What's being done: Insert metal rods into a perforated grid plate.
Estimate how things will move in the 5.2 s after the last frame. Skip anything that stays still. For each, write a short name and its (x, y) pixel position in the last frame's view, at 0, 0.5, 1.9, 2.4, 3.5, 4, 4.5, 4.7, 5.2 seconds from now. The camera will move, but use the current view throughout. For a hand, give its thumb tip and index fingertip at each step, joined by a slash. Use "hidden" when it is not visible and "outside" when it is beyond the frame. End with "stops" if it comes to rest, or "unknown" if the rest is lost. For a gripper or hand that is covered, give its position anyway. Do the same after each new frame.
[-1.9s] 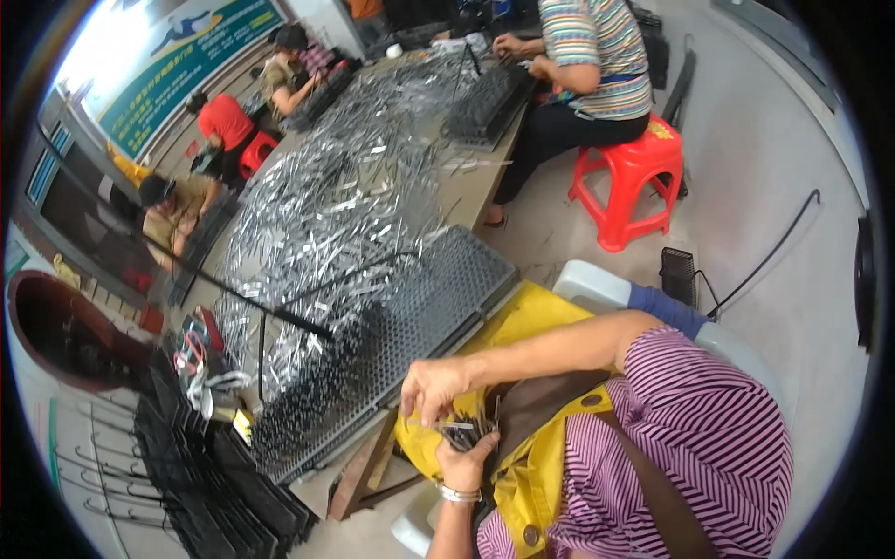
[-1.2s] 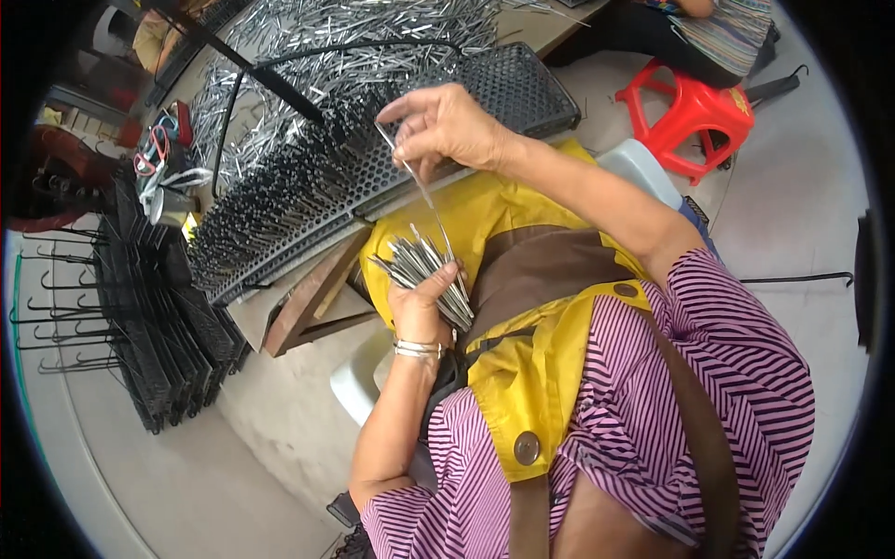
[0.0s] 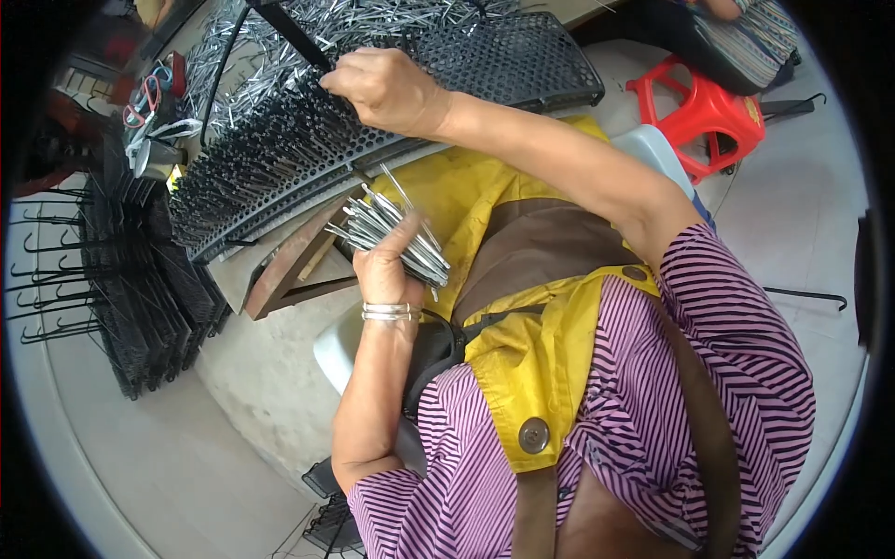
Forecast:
bundle of metal rods: (394, 238) (398, 240) (427, 247) (429, 245) (442, 249) (455, 246) (450, 242) (432, 242) (427, 238)
few thin metal rods: hidden hidden hidden hidden hidden (482, 213) (396, 79) (367, 85) hidden
left hand: (412, 218)/(405, 208) (424, 225)/(407, 215) (452, 235)/(446, 230) (460, 233)/(451, 224) (468, 244)/(457, 224) (486, 247)/(476, 234) (487, 254)/(479, 234) (463, 237)/(455, 223) (458, 231)/(450, 221)
right hand: (351, 86)/(336, 84) (400, 196)/(414, 182) (389, 69)/(378, 47) (430, 191)/(451, 183) (463, 230)/(465, 230) (475, 207)/(469, 188) (400, 58)/(396, 35) (363, 69)/(356, 49) (365, 87)/(348, 72)

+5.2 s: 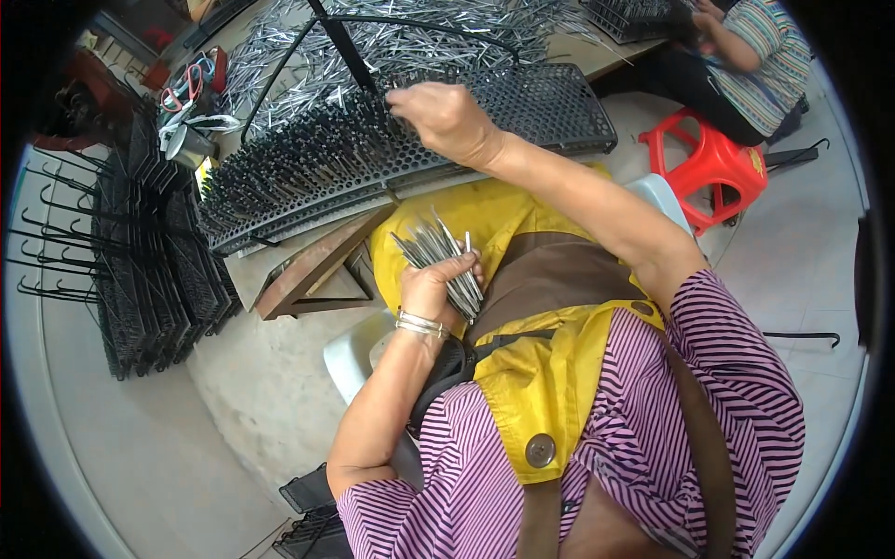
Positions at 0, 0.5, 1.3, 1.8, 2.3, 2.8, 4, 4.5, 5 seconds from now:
few thin metal rods: hidden hidden hidden hidden (492, 246) (505, 207) hidden hidden hidden
left hand: (471, 256)/(464, 247) (470, 255)/(462, 245) (470, 268)/(459, 249) (485, 261)/(474, 242) (493, 272)/(486, 252) (492, 264)/(488, 261) (477, 261)/(467, 247) stops
right hand: (402, 112)/(390, 95) (388, 106)/(384, 104) (439, 254)/(450, 249) (469, 235)/(480, 234) (483, 242)/(485, 239) (504, 174)/(504, 179) (426, 97)/(432, 91) (418, 90)/(424, 82) (456, 146)/(457, 125)

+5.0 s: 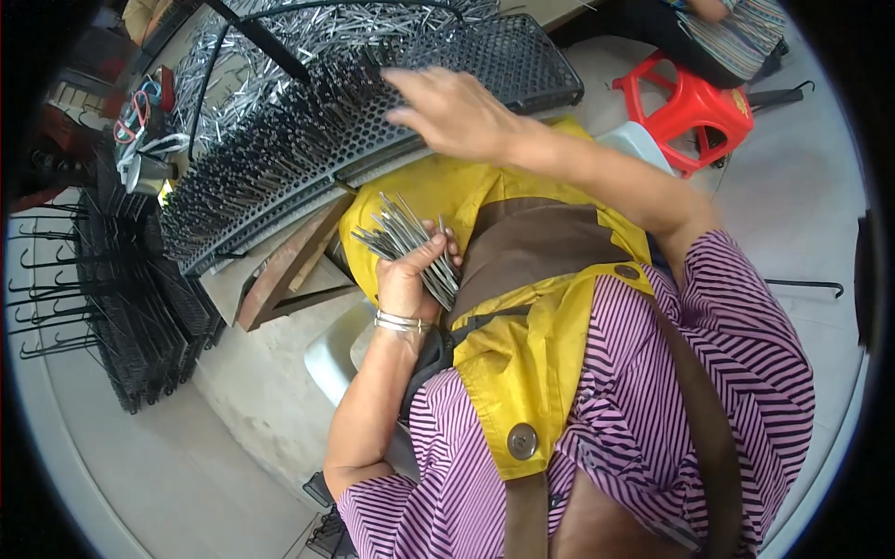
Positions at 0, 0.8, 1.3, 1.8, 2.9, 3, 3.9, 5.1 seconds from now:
few thin metal rods: hidden hidden (419, 91) (376, 77) hidden hidden hidden hidden
left hand: (441, 239)/(431, 223) (462, 249)/(453, 228) (442, 232)/(442, 234) (443, 233)/(443, 234) (461, 239)/(457, 232) (458, 238)/(456, 233) (440, 234)/(443, 225) (429, 234)/(435, 229)
right hand: (403, 123)/(402, 100) (429, 208)/(432, 216) (429, 63)/(424, 60) (371, 56)/(370, 53) (412, 193)/(412, 200) (412, 171)/(416, 182) (353, 113)/(353, 110) (423, 47)/(421, 49)

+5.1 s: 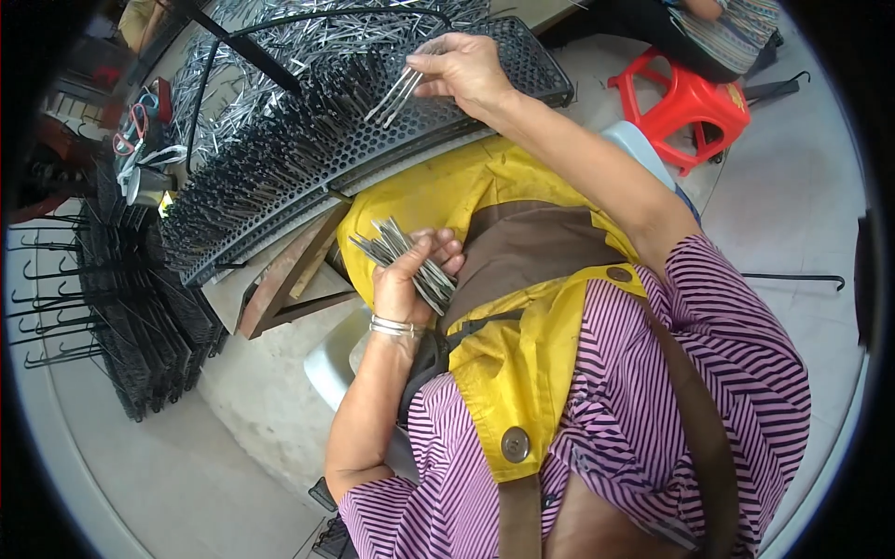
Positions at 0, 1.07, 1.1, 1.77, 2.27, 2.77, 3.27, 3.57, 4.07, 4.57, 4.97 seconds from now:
few thin metal rods: (397, 92) (378, 89) (378, 89) (352, 101) (337, 95) hidden hidden hidden hidden hidden hidden
few thin metal rods: hidden hidden hidden hidden hidden hidden hidden (440, 226) (436, 221) (439, 224) (409, 119)
right hand: (409, 56)/(407, 57) (370, 70)/(367, 68) (369, 73)/(366, 71) (347, 102)/(346, 94) (341, 98)/(344, 90) (350, 104)/(368, 95) (421, 241)/(420, 237) (428, 219)/(430, 218) (423, 203)/(419, 200) (431, 206)/(430, 201) (423, 93)/(420, 91)

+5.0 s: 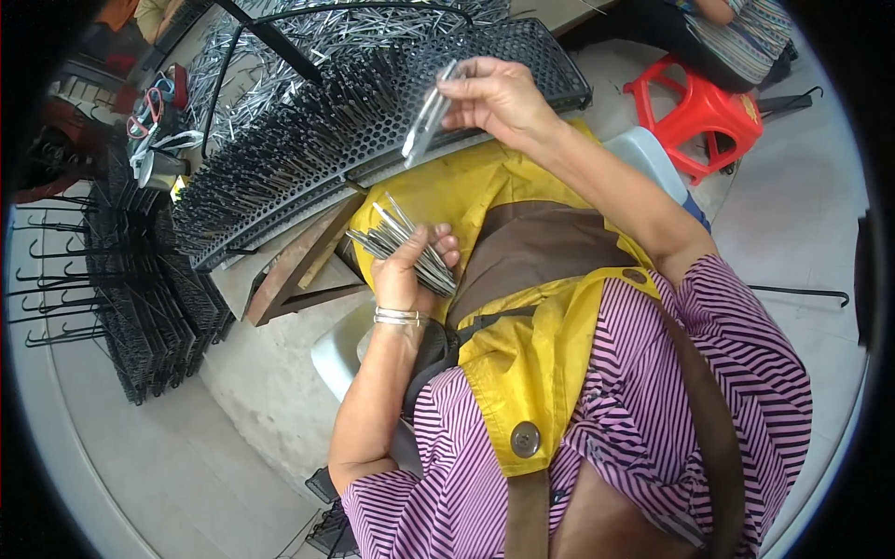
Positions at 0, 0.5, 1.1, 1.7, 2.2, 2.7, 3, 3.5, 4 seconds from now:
bundle of metal rods: (404, 247) (411, 253) (413, 250) (417, 251) (421, 249) (418, 247) (420, 248) (423, 244) (431, 252)
few thin metal rods: (429, 112) (386, 87) (371, 95) (367, 95) (363, 106) (346, 104) (348, 104) hidden hidden
left hand: (422, 228)/(429, 226) (428, 228)/(436, 228) (431, 228)/(438, 227) (435, 229)/(442, 229) (437, 229)/(448, 230) (437, 229)/(445, 231) (439, 230)/(449, 231) (435, 225)/(449, 225) (452, 234)/(462, 223)
right hand: (444, 88)/(442, 85) (390, 76)/(390, 67) (371, 92)/(365, 85) (364, 95)/(361, 85) (365, 104)/(361, 102) (351, 108)/(348, 97) (353, 108)/(355, 99) (345, 95)/(370, 94) (434, 223)/(441, 226)

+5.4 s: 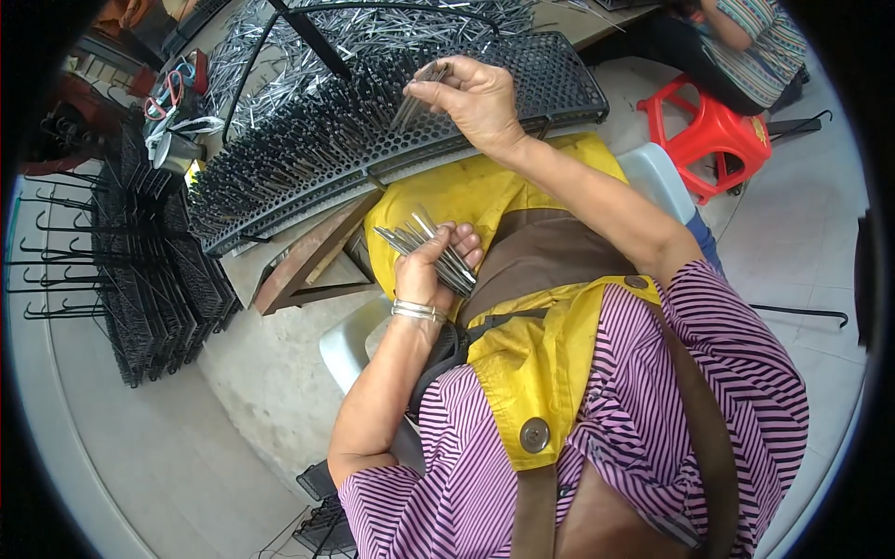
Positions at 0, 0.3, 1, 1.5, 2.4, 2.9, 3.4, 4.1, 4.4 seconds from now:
few thin metal rods: (418, 98) (418, 101) (408, 102) (402, 101) (376, 111) (371, 102) (370, 99) (393, 94) (405, 88)
right hand: (416, 87)/(415, 80) (416, 94)/(414, 88) (400, 99)/(402, 94) (395, 94)/(399, 92) (368, 108)/(376, 100) (362, 108)/(369, 98) (363, 108)/(374, 100) (382, 95)/(394, 91) (392, 90)/(404, 86)

